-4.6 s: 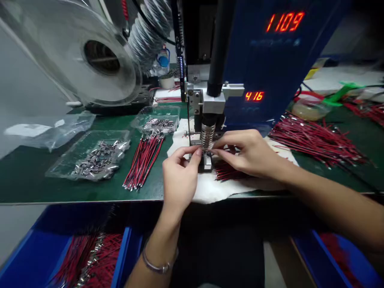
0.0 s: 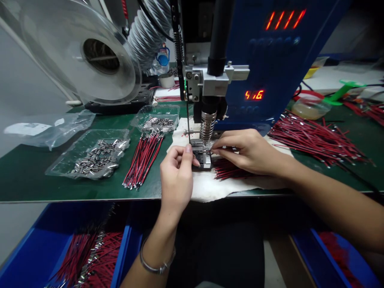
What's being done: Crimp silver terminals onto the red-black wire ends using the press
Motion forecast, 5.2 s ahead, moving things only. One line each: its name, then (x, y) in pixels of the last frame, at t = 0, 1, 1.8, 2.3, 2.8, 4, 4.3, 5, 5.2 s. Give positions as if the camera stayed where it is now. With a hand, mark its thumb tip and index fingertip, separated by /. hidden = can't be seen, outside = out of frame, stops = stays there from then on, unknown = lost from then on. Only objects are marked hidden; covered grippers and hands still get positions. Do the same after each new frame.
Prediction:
right hand: (218, 152)/(212, 152) (218, 152)/(212, 153) (219, 152)/(213, 153) (218, 151)/(216, 152) (218, 145)/(213, 148) (218, 145)/(216, 145) (217, 146)/(215, 147) (217, 144)/(214, 143) (218, 142)/(214, 143)

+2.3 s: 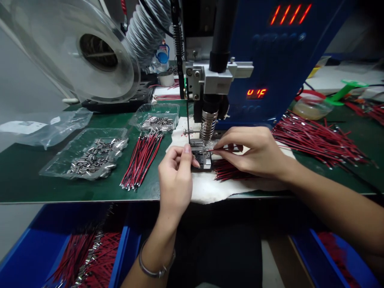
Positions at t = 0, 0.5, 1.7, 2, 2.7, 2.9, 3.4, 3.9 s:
red-black wire: (220, 150) (218, 145) (218, 145) (218, 145) (218, 143) stops
right hand: (219, 152)/(217, 153) (219, 146)/(214, 148) (219, 146)/(216, 146) stops

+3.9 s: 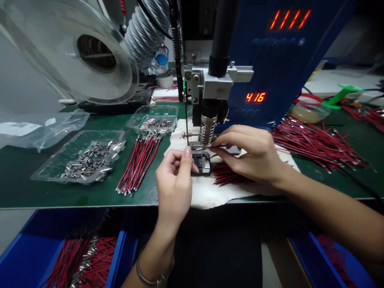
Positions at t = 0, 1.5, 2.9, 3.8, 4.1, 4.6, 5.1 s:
red-black wire: (217, 146) (214, 164) (209, 176) (204, 208) (148, 188) hidden hidden
silver terminal: (201, 149) (201, 168) (196, 166) (197, 157) hidden hidden hidden
left hand: (190, 150)/(190, 164) (187, 158)/(175, 156) (216, 194)/(224, 183) (201, 194)/(203, 192) (154, 162)/(147, 172) (142, 142)/(129, 154) unknown
right hand: (217, 148)/(214, 148) (222, 165)/(216, 167) (218, 187)/(211, 182) (233, 180)/(231, 179) (249, 180)/(245, 188) (236, 186)/(239, 198) (236, 189)/(238, 200)

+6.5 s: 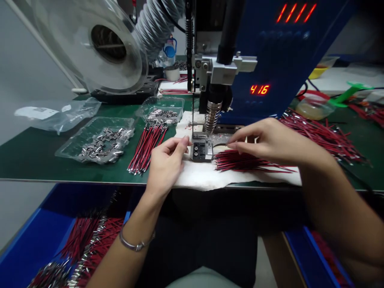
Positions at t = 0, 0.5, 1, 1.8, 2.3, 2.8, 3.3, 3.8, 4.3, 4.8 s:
silver terminal: (190, 142) (187, 141) (201, 137) (205, 139) stops
left hand: (189, 138)/(190, 147) (189, 139)/(187, 145) (202, 135)/(199, 136) (206, 137)/(203, 139) stops
right hand: (232, 148)/(230, 150) (226, 150)/(222, 154) (226, 144)/(224, 145) (217, 141)/(215, 143) stops

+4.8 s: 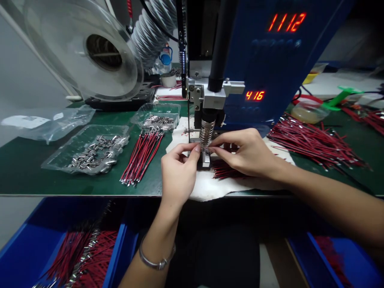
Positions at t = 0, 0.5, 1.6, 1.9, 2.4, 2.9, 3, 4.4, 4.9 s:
left hand: (202, 147)/(200, 147) (202, 147)/(200, 147) (203, 148)/(200, 147) (203, 147)/(200, 148) (203, 148)/(200, 150) (200, 147)/(197, 149) (199, 146)/(196, 149) (196, 144)/(194, 154) (191, 143)/(189, 152)

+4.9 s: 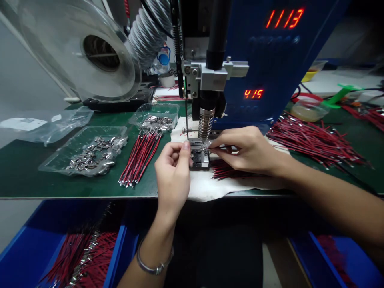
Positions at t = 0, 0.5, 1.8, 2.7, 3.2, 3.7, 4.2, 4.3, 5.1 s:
red-black wire: (217, 147) (218, 171) hidden hidden hidden hidden hidden hidden hidden
silver terminal: (202, 148) (205, 164) hidden hidden hidden hidden hidden hidden hidden
red-black wire: hidden hidden hidden (244, 132) (238, 133) (268, 146) (232, 154) (229, 152) (215, 149)
silver terminal: hidden hidden hidden hidden (115, 139) (177, 149) (196, 147) (198, 146) (200, 146)
left hand: (188, 143)/(187, 153) (228, 183)/(232, 185) (99, 148)/(88, 147) unknown
right hand: (217, 152)/(212, 152) (223, 178)/(223, 178) (231, 155)/(228, 158) (246, 126)/(252, 122) (237, 142)/(242, 144) (246, 154)/(237, 154) (235, 159)/(227, 152) (233, 158)/(219, 152) (213, 150)/(213, 152)

